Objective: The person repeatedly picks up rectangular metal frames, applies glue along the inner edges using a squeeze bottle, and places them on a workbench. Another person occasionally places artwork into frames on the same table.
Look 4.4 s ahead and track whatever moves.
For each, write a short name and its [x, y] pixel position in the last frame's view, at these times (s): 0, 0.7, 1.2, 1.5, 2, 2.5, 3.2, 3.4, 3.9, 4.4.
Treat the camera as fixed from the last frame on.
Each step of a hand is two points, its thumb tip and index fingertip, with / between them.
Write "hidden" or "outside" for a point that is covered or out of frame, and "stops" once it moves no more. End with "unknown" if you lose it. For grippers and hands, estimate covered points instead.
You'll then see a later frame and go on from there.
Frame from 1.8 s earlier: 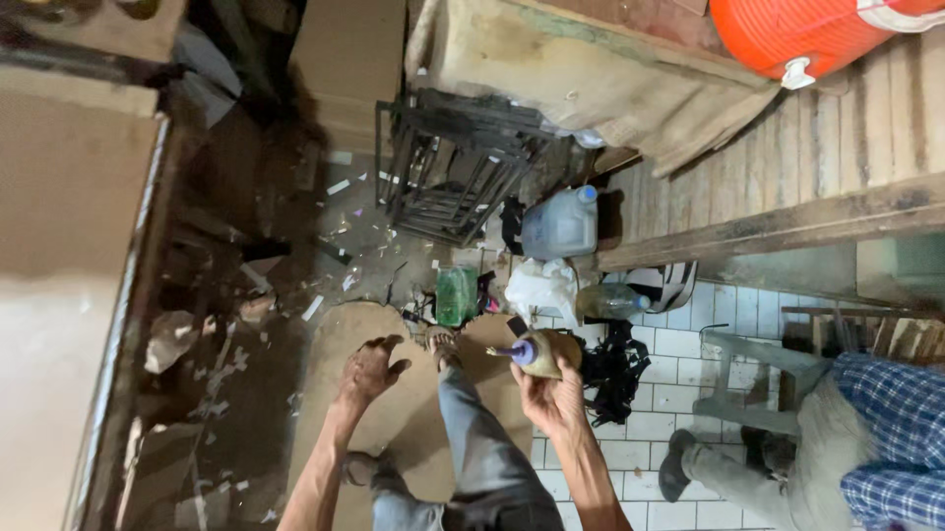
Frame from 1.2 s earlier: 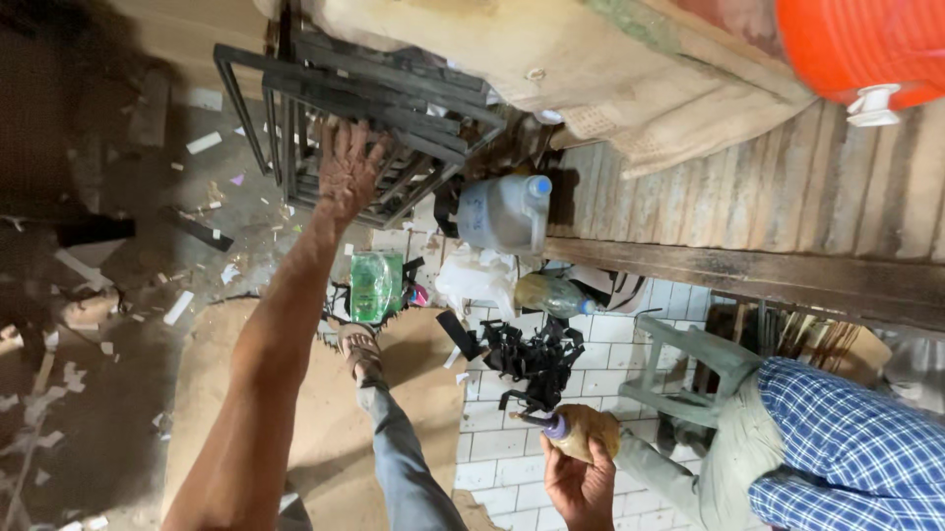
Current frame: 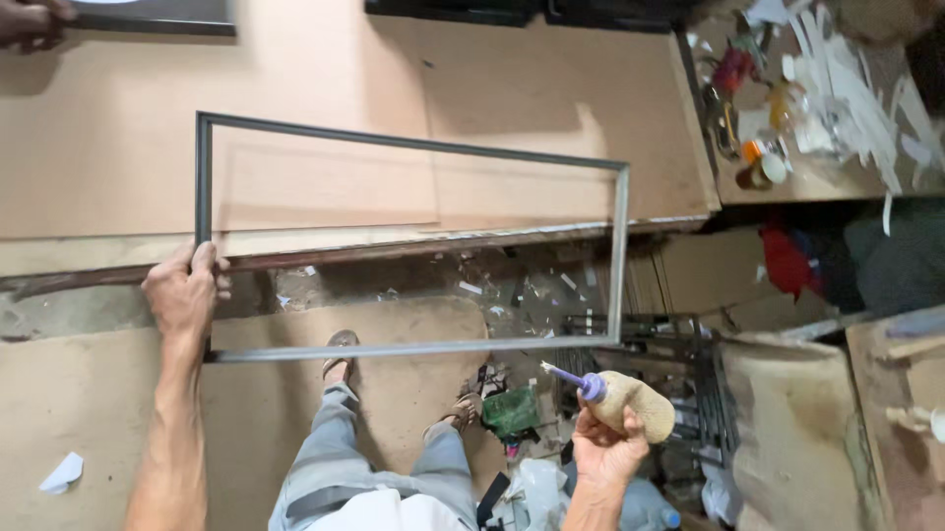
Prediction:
yellowish glue squeeze bottle with purple nozzle: [626, 404] [506, 255] [335, 189] [266, 210] [249, 237] [258, 173] [205, 64] [199, 100] [405, 113] [562, 110]
black rectangular metal frame: [413, 239] [325, 176] [326, 195] [310, 197] [294, 202] [305, 201] [312, 198] [321, 200] [331, 208] [317, 226]
left hand: [206, 244]/[219, 247] [176, 284]/[165, 284] [206, 289]/[202, 281] [225, 305]/[223, 296] [234, 313]/[229, 302] [242, 321]/[239, 314] [242, 324]/[238, 317] [238, 325]/[230, 318] [200, 333]/[192, 325] [166, 328]/[160, 328]
right hand: [628, 410]/[626, 390] [506, 262]/[497, 239] [330, 210]/[324, 193] [261, 229]/[255, 202] [247, 268]/[233, 218] [255, 199]/[252, 161] [186, 88]/[191, 45] [185, 125]/[173, 64] [384, 132]/[393, 83] [537, 113]/[561, 94]

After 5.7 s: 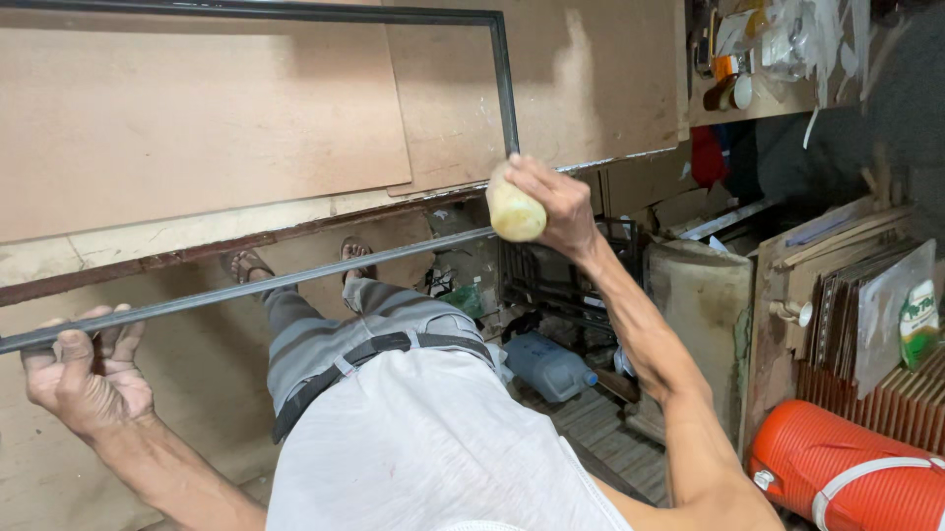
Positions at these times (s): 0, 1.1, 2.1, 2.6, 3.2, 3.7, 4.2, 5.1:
yellowish glue squeeze bottle with purple nozzle: [515, 204] [427, 175] [433, 185] [594, 154] [554, 226] [566, 376] [565, 483] [548, 484]
black rectangular metal frame: [236, 148] [232, 155] [251, 154] [147, 149] outside hidden hidden hidden
left hand: [83, 328]/[69, 332] [85, 323]/[74, 316] [96, 319]/[77, 310] outside [103, 167]/[106, 145] [460, 282]/[462, 276] [599, 292]/[619, 282] [583, 303]/[577, 292]
right hand: [503, 215]/[508, 171] [418, 205]/[409, 163] [421, 196]/[419, 169] [585, 161]/[586, 158] [557, 233]/[547, 208] [584, 392]/[567, 360] [572, 500]/[567, 473] [557, 497]/[545, 473]

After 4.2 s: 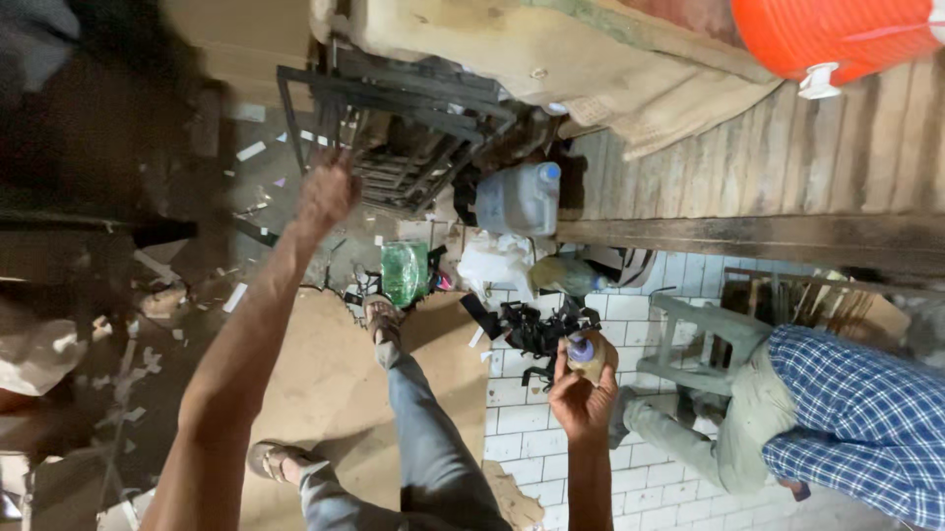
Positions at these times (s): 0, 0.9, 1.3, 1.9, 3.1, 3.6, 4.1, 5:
yellowish glue squeeze bottle with purple nozzle: [589, 355] [586, 360] [596, 370] [567, 304] outside outside outside outside
black rectangular metal frame: hidden [424, 156] [386, 234] [346, 257] outside outside outside outside
left hand: [359, 175]/[355, 130] [393, 174]/[382, 164] [406, 292]/[427, 240] [337, 265]/[336, 258] outside outside outside outside
right hand: [611, 366]/[585, 337] [601, 369]/[576, 345] [615, 375]/[595, 353] [581, 309]/[563, 292] outside outside outside outside

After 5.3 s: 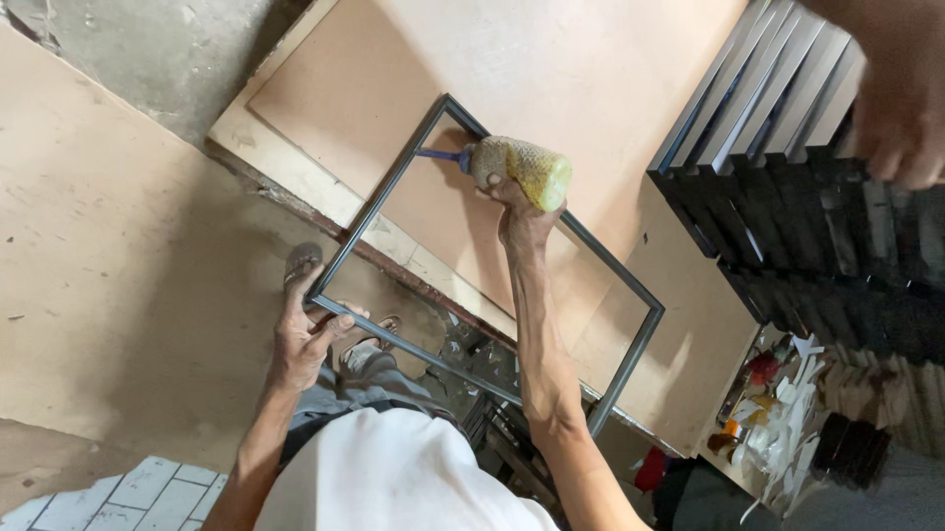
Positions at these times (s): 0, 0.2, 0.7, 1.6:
yellowish glue squeeze bottle with purple nozzle: [518, 171] [532, 148] [525, 190] [689, 354]
black rectangular metal frame: [490, 271] [490, 267] [488, 266] [452, 258]
left hand: [348, 319]/[320, 269] [346, 316]/[319, 267] [341, 311]/[312, 264] [279, 262]/[262, 241]
right hand: [502, 181]/[516, 155] [511, 154]/[531, 131] [495, 189]/[535, 158] [673, 338]/[705, 344]

